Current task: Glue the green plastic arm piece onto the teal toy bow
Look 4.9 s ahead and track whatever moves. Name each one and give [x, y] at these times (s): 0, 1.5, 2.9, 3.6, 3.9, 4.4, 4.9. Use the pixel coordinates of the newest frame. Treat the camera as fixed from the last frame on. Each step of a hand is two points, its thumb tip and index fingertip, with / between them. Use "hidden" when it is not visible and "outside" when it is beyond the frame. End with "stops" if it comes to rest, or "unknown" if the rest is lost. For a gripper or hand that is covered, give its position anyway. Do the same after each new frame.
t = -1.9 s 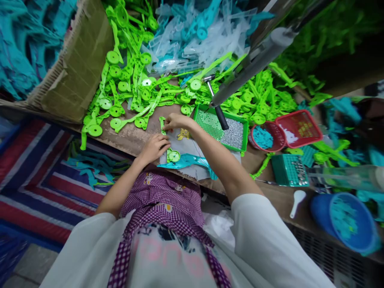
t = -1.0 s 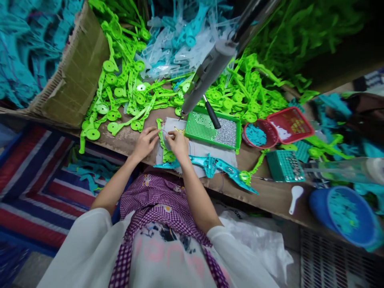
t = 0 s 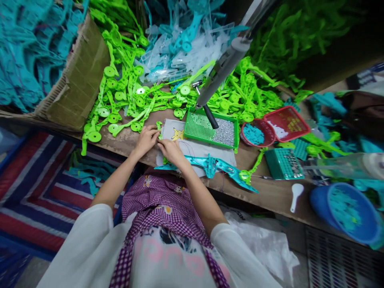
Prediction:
green plastic arm base: [160, 138] [162, 145] stops
left hand: [158, 133]/[161, 132] [158, 134]/[161, 132] [161, 139]/[161, 133] [164, 143]/[161, 134] [164, 143]/[161, 133] [164, 142]/[162, 129] [164, 147]/[165, 140]
right hand: [158, 145]/[156, 144] [166, 146]/[163, 146] [164, 147]/[161, 145] [168, 146]/[166, 146] [169, 152]/[168, 153] [168, 158]/[165, 157] [168, 158]/[164, 156]

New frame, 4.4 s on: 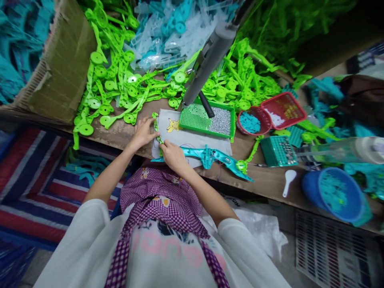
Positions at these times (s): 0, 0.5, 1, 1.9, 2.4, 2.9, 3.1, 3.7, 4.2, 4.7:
left hand: [159, 134]/[156, 120] [159, 139]/[160, 131] [160, 139]/[160, 134] [161, 141]/[166, 140] [157, 149]/[170, 151] [157, 147]/[169, 153] [157, 147]/[168, 153] [164, 148]/[174, 147] [174, 156]/[176, 154] [174, 156]/[176, 154]
right hand: [162, 149]/[160, 149] [163, 150]/[159, 147] [169, 146]/[163, 146] [178, 157]/[172, 152] [179, 152]/[176, 151] [183, 148]/[181, 149] [183, 148]/[182, 149] [183, 150]/[179, 150] [185, 149]/[184, 150] [194, 149]/[192, 151]

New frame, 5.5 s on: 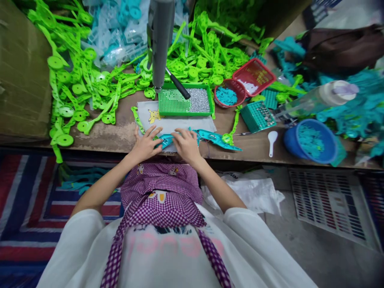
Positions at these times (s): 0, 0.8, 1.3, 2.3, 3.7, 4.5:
left hand: [162, 146]/[163, 145] [150, 140]/[153, 140] [151, 140]/[152, 141] [143, 134]/[144, 134] [130, 128]/[131, 125] [94, 112]/[91, 106]
right hand: [173, 138]/[170, 134] [160, 145]/[156, 142] [163, 137]/[161, 140] [148, 141]/[146, 139] [149, 142]/[146, 140] [170, 153]/[164, 151]

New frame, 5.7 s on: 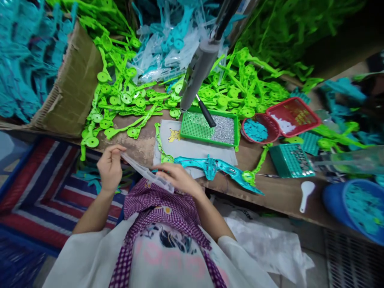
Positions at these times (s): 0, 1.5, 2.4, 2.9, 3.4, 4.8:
green plastic arm cover: [143, 120] [143, 120] [143, 120] [143, 120] [147, 124] [161, 148]
clear plastic insert: [147, 173] [157, 146] [159, 152] [158, 151] [160, 149] [157, 152]
right hand: [158, 170]/[151, 162] [171, 162]/[170, 156] [171, 162]/[169, 156] [172, 163]/[170, 156] [156, 142]/[154, 131] [167, 153]/[162, 154]

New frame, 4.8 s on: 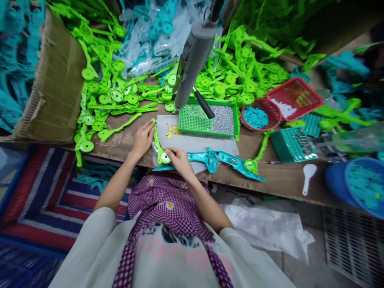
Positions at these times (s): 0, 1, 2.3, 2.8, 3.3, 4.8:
gray electric screwdriver: [193, 64] [193, 64] [193, 64] [193, 64] [193, 64] [192, 53]
right hand: [166, 150]/[161, 151] [166, 164]/[160, 157] [165, 165]/[160, 160] [164, 168]/[157, 160] [166, 170]/[158, 162] [188, 68]/[183, 60]

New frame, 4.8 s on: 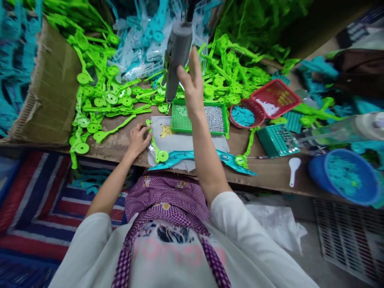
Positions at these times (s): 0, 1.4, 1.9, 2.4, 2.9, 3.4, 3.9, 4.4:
gray electric screwdriver: [176, 60] [203, 78] [151, 84] [142, 89] [149, 86] [199, 70] [197, 73] [188, 96]
left hand: [151, 134]/[151, 129] [151, 135]/[152, 129] [152, 135]/[152, 130] [152, 136]/[153, 130] [152, 135]/[153, 130] [152, 135]/[152, 130] [152, 135]/[152, 130] [149, 142]/[137, 131]
right hand: [175, 73]/[172, 67] [199, 74]/[187, 76] [141, 84]/[140, 93] [131, 92]/[134, 101] [140, 85]/[140, 95] [191, 74]/[182, 78] [189, 77]/[179, 81] [181, 100]/[169, 103]

